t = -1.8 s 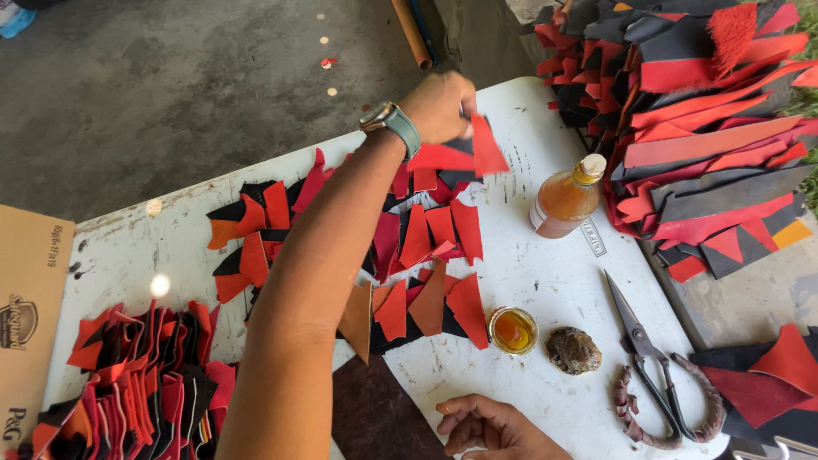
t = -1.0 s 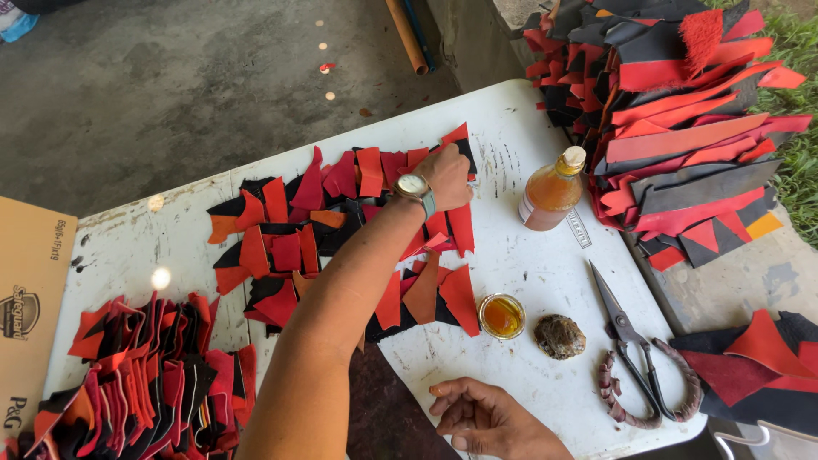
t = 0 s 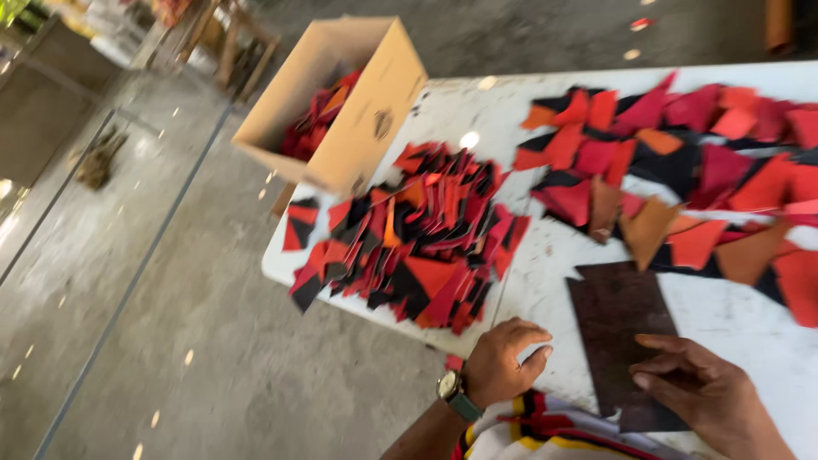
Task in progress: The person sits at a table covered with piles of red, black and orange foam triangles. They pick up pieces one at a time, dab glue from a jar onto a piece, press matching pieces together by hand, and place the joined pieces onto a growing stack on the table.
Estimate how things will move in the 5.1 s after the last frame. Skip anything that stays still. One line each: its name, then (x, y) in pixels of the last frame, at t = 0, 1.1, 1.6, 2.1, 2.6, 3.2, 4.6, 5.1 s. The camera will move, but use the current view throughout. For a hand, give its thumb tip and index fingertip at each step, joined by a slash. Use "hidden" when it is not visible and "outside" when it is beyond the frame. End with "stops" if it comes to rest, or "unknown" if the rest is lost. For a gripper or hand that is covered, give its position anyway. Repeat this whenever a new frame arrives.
black, orange-red and crimson patchwork piece: hidden (439, 273) (422, 271) (568, 292) (674, 311) (691, 336) (681, 355) (649, 335)
narrow tapered red strip: hidden hidden hidden (577, 279) (672, 288) (646, 275) (593, 335) (593, 335)
left hand: (547, 348)/(546, 335) (451, 292)/(437, 279) (413, 278)/(407, 270) (549, 299)/(547, 290) (654, 307)/(666, 280) (607, 306)/(602, 279) (575, 313)/(579, 300) (593, 334)/(600, 300)
right hand: (643, 376)/(643, 345) (669, 380)/(667, 348) (681, 376)/(684, 346) (609, 303)/(649, 236) (700, 305)/(755, 255) (710, 329)/(761, 283) (705, 386)/(727, 322) (689, 341)/(715, 286)

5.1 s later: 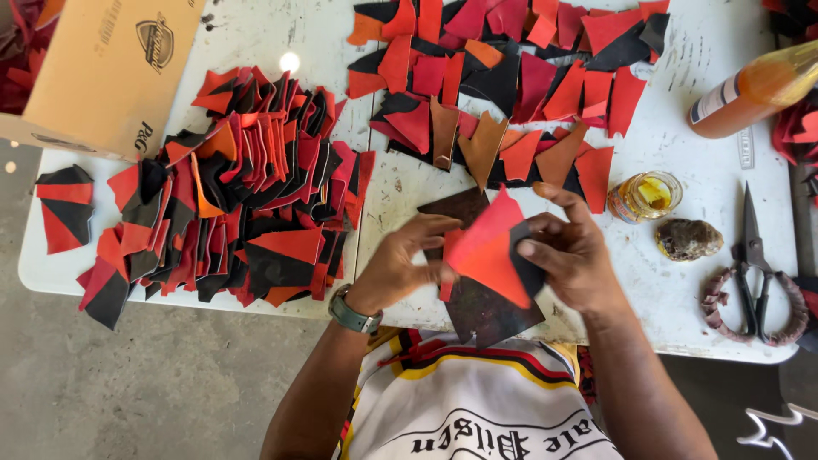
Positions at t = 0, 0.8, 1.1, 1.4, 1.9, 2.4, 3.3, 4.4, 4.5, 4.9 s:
black, orange-red and crimson patchwork piece: (496, 252) (419, 245) (418, 247) (468, 266) (452, 249) (454, 252) stops
narrow tapered red strip: (449, 266) (442, 282) (472, 234) (562, 235) (520, 271) (532, 263) (530, 262) (575, 275) (574, 276) (532, 273)
dark brown rectangular mat: (482, 275) (482, 275) (482, 275) (479, 270) (459, 257) stops
left hand: (450, 265)/(452, 229) (414, 231)/(411, 214) (415, 231)/(414, 221) (470, 253)/(465, 238) (453, 233)/(451, 221) (456, 235)/(450, 223) (461, 239)/(446, 224) stops
right hand: (525, 249)/(540, 194) (463, 263)/(437, 209) (483, 243)/(476, 187) (564, 266)/(591, 218) (522, 294)/(548, 250) (537, 289)/(557, 246) (534, 300)/(570, 245) (596, 280)/(618, 241) (594, 280)/(615, 242) (551, 261)/(572, 216)

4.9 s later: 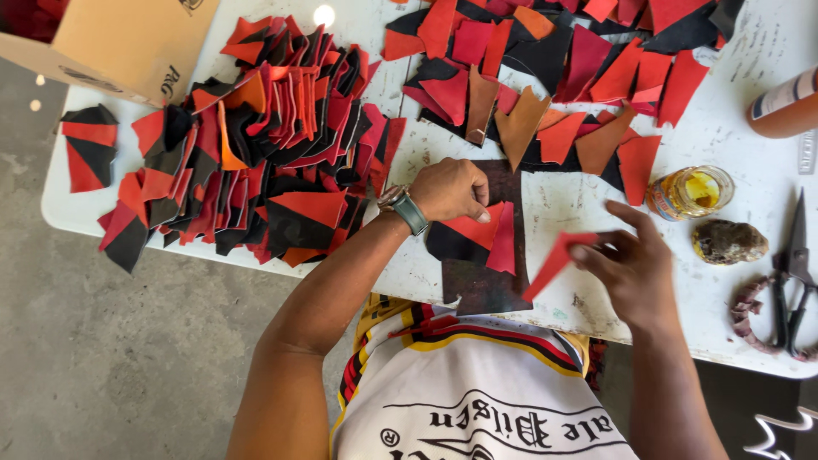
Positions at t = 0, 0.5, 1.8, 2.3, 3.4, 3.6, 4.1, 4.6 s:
narrow tapered red strip: (555, 262) (523, 244) (524, 234) (563, 259) (522, 238) stops
right hand: (576, 252)/(605, 208) (534, 222)/(550, 181) (527, 206)/(539, 165) (593, 247)/(602, 210) (537, 256)/(559, 229) (534, 260)/(554, 232) (535, 254)/(555, 228) (534, 264)/(551, 227)

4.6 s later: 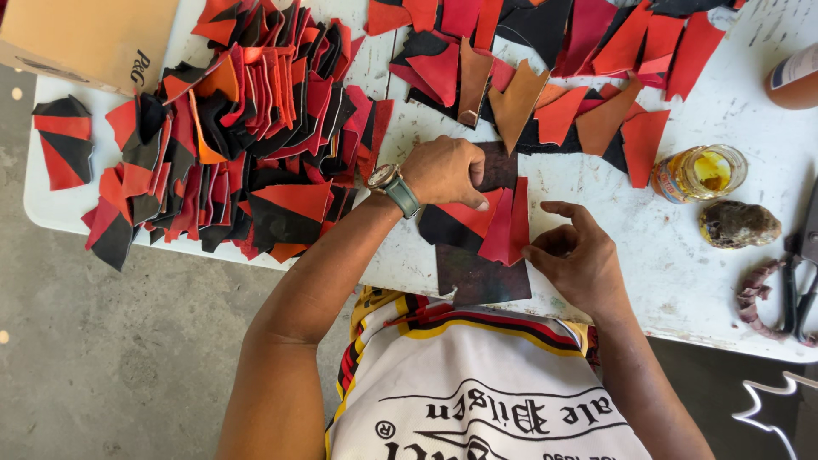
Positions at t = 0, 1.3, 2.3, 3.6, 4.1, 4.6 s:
black, orange-red and crimson patchwork piece: (469, 222) (479, 273) (572, 224) (576, 198) (573, 203) (567, 210)
narrow tapered red strip: (519, 222) (552, 223) (589, 211) (586, 186) (595, 190) (588, 202)
left hand: (480, 209)/(467, 186) (496, 274)/(511, 227) (574, 193)/(561, 183) (563, 183)/(557, 144) (556, 178)/(553, 156) (552, 178)/(547, 159)
right hand: (532, 250)/(550, 211) (582, 193)/(597, 150) (592, 192)/(604, 150) (605, 200)/(638, 147) (599, 226)/(653, 175) (666, 216)/(739, 167)

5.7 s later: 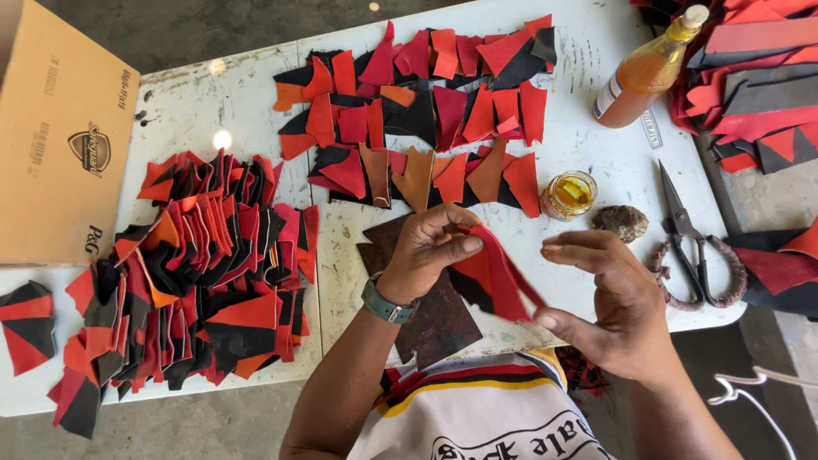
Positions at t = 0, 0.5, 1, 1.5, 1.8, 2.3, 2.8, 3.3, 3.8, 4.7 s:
black, orange-red and crimson patchwork piece: (491, 279) (475, 309) (476, 302) (490, 267) (473, 258) (467, 257) (477, 258) (479, 262) stops
narrow tapered red strip: (515, 271) (502, 312) (494, 301) (487, 258) (473, 247) (477, 241) (493, 247) (495, 251) stops
left hand: (478, 245)/(479, 231) (474, 268)/(480, 252) (465, 262)/(465, 252) (487, 266)/(473, 253) (467, 254)/(452, 240) (467, 249)/(447, 244) (480, 259)/(457, 259) (479, 265)/(457, 266) (475, 272)/(463, 265) (483, 264)/(466, 266)
right hand: (548, 318)/(554, 259) (515, 311)/(502, 243) (519, 341)/(524, 277) (529, 267)/(557, 197) (560, 235)/(570, 194) (585, 244)/(592, 202) (561, 327)/(547, 228) (544, 304)/(549, 217) (534, 314)/(536, 237) (535, 290)/(555, 216)

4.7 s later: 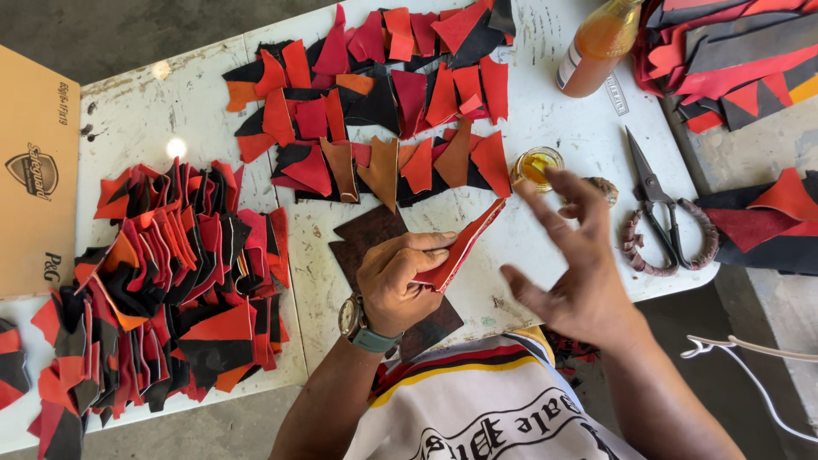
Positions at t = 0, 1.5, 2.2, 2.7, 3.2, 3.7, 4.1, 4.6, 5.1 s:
black, orange-red and crimson patchwork piece: (454, 253) (452, 248) (446, 247) (434, 255) (364, 133) (421, 8) (476, 45) (470, 51) (464, 47)
narrow tapered red strip: (469, 239) (467, 233) (462, 231) (444, 224) (384, 114) outside (478, 15) (472, 21) (473, 24)
left hand: (454, 253)/(434, 258) (459, 248)/(436, 247) (449, 247)/(428, 250) (440, 233)/(423, 227) (371, 123)/(363, 104) (430, 10)/outside (461, 28)/(469, 24) (458, 37)/(463, 35) (444, 61)/(469, 26)
right hand: (507, 275)/(519, 198) (471, 309)/(476, 239) (467, 305)/(466, 249) (544, 245)/(564, 195) (521, 258)/(514, 224) (509, 273)/(505, 238) (507, 281)/(499, 253) (506, 282)/(499, 255) (510, 274)/(508, 236)

